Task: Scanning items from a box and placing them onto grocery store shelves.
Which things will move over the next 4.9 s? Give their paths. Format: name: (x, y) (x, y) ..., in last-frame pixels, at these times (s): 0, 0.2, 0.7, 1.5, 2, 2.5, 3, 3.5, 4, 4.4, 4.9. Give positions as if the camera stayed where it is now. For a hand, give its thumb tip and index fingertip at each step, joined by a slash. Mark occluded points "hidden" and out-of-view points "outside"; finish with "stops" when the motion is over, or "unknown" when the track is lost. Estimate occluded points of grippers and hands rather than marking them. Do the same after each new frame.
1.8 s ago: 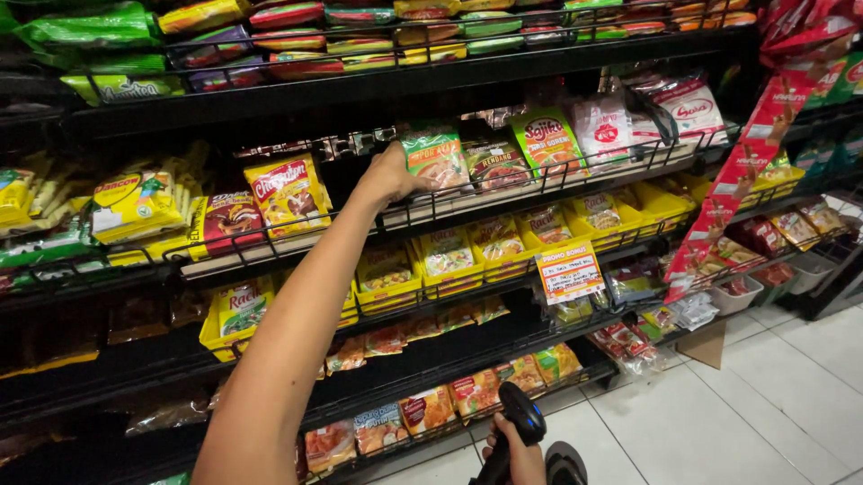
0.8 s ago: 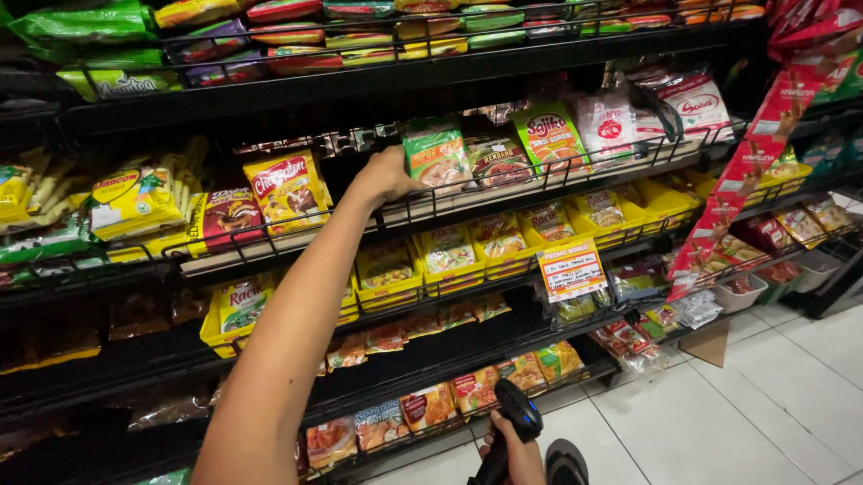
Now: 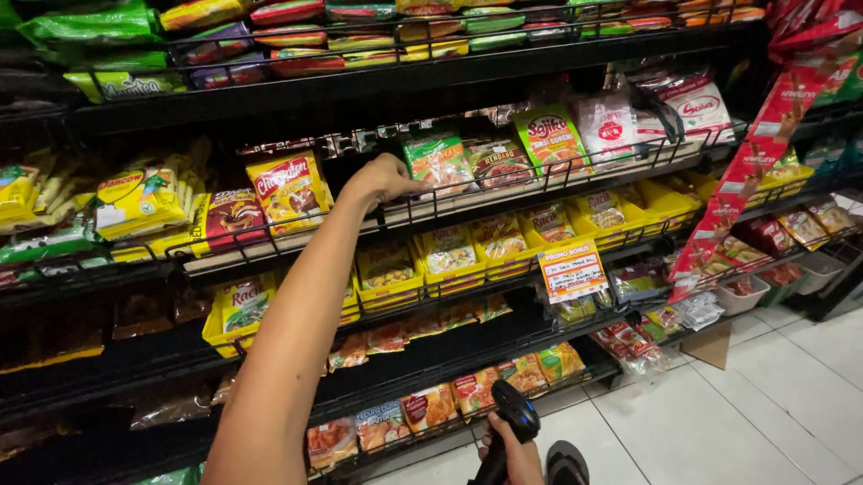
black handheld barcode scanner: (512, 416) (511, 416) (509, 415) (506, 413) (504, 418) (504, 435) (490, 449) (490, 454) (455, 475) (442, 477) (456, 464)
green and orange seasoning packet bundle: hidden hidden hidden hidden hidden hidden outside outside outside (322, 474) (385, 470)
left hand: (427, 189)/(398, 191) (428, 190)/(400, 191) (426, 192)/(406, 183) (437, 179)/(398, 153) (415, 305)/(423, 279) outside outside outside outside (295, 482)/(298, 454) (387, 478)/(390, 459)
right hand: (494, 414)/(492, 415) (493, 415)/(493, 417) (490, 415)/(491, 417) (488, 412)/(488, 414) (490, 416)/(489, 414) (489, 429)/(487, 433) (477, 447)/(480, 455) (478, 440)/(480, 447) (438, 476)/(439, 466) outside/(422, 475) outside/(435, 474)

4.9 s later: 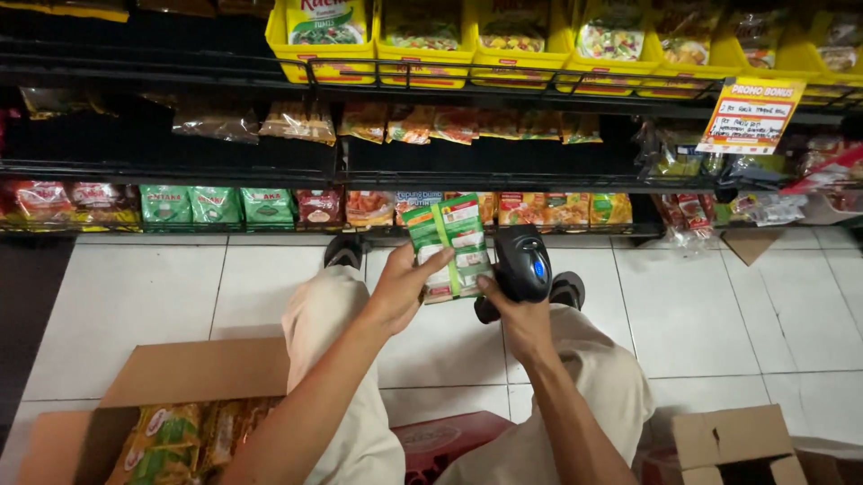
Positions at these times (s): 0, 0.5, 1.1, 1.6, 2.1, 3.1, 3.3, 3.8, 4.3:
black handheld barcode scanner: (520, 267) (503, 270) (470, 292) (480, 285) (503, 278) (619, 265) stops
green and orange seasoning packet bundle: (449, 248) (437, 257) (393, 234) (394, 236) (441, 316) (601, 23) outside outside outside
left hand: (451, 255)/(453, 239) (415, 236)/(431, 234) (356, 217)/(378, 212) (359, 218)/(380, 212) (460, 285)/(473, 294) (582, 50)/(582, 45) outside outside outside
right hand: (479, 282)/(492, 267) (468, 293)/(476, 277) (453, 317)/(455, 316) (459, 308)/(459, 305) (477, 295)/(481, 279) (603, 250)/(609, 243) (607, 253)/(605, 250) (605, 250)/(602, 245) (603, 250)/(597, 246)

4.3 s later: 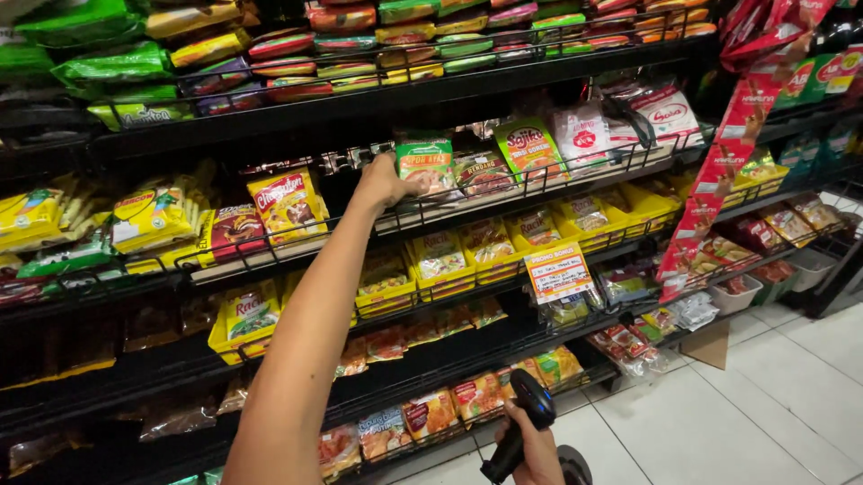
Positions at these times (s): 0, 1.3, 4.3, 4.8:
black handheld barcode scanner: (527, 410) (526, 414) hidden (476, 437)
left hand: (427, 189)/(407, 171) (424, 184)/(398, 180) outside outside

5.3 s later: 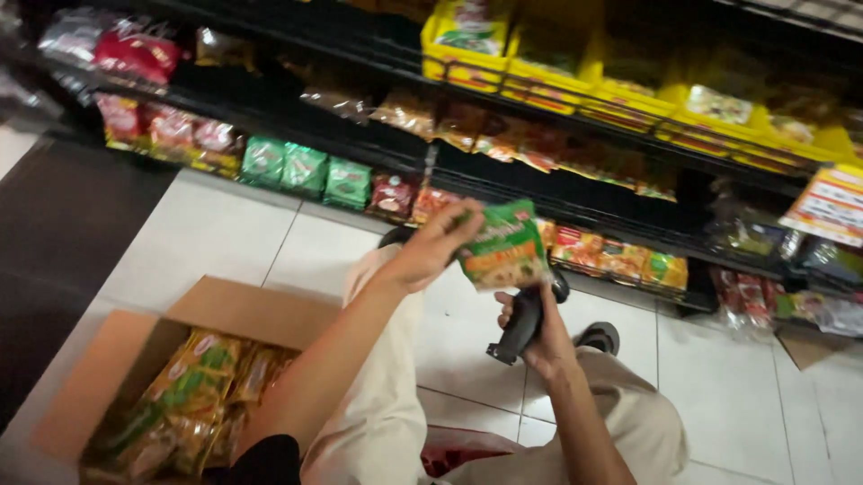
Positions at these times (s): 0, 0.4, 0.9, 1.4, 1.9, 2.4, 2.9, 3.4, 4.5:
black handheld barcode scanner: (529, 313) (558, 292) (593, 295) (564, 293) (532, 303) (551, 299) (600, 297) (580, 316) (663, 328)
green and orange seasoning packet bundle: (502, 245) (532, 277) (552, 266) (503, 239) (488, 228) (491, 231) (544, 264) (568, 238) outside
left hand: (475, 217)/(483, 218) (539, 245)/(552, 228) (544, 297)/(545, 262) (498, 238)/(492, 224) (484, 225)/(475, 211) (487, 231)/(474, 211) (510, 249)/(512, 250) (563, 251)/(567, 238) outside
right hand: (549, 282)/(514, 282) (542, 300)/(533, 283) (562, 287)/(585, 271) (541, 298)/(540, 291) (509, 314)/(514, 323) (521, 308)/(521, 311) (555, 300)/(568, 295) (553, 313)/(581, 301) (642, 308)/(646, 308)

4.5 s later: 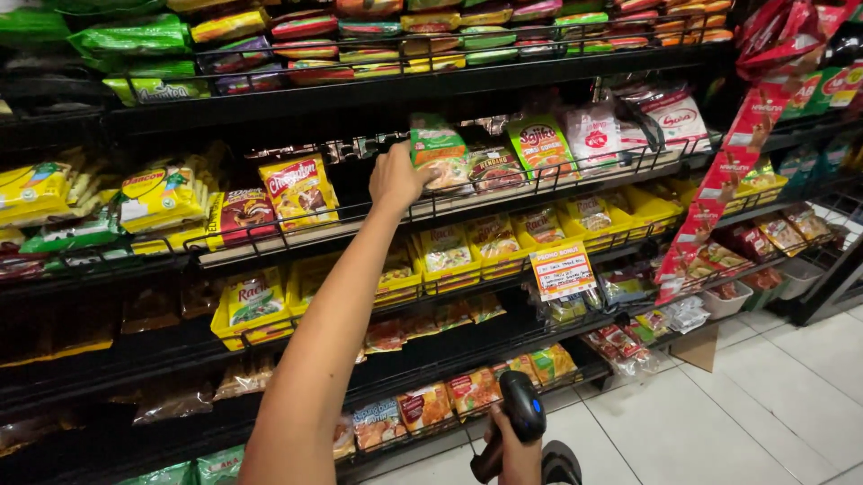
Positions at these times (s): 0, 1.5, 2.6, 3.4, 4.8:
black handheld barcode scanner: (518, 414) (504, 414) (472, 450) (505, 436) (420, 480)
green and orange seasoning packet bundle: hidden hidden hidden outside (279, 483)
left hand: (440, 174)/(423, 152) (438, 179)/(405, 171) outside outside outside/(256, 484)
right hand: (493, 409)/(499, 406) (489, 409)/(492, 407) (455, 453)/(457, 444) (482, 396)/(484, 397) outside/(405, 484)

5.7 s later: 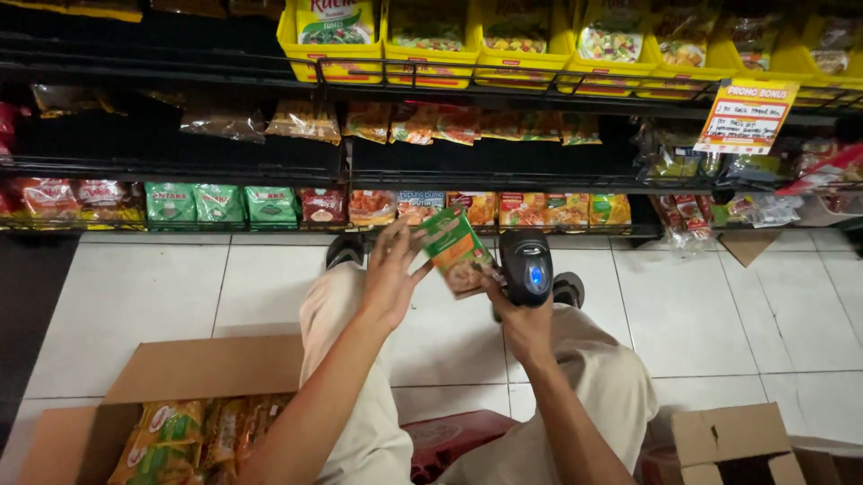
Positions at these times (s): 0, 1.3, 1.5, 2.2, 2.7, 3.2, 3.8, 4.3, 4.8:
black handheld barcode scanner: (525, 268) (475, 293) (476, 293) (506, 272) (517, 276) (483, 318) (597, 274) (595, 273) (590, 269)
green and orange seasoning packet bundle: (457, 251) (399, 228) (402, 229) (423, 256) (470, 259) (453, 242) outside outside outside
left hand: (406, 230)/(417, 218) (406, 244)/(399, 220) (406, 244)/(400, 224) (423, 253)/(430, 242) (411, 258)/(404, 238) (454, 253)/(457, 241) outside outside outside
right hand: (486, 284)/(499, 270) (454, 312)/(458, 308) (456, 312)/(459, 309) (470, 290)/(475, 284) (493, 283)/(506, 274) (481, 323)/(484, 303) (588, 265)/(579, 264) (582, 269)/(576, 266) (572, 267)/(567, 265)

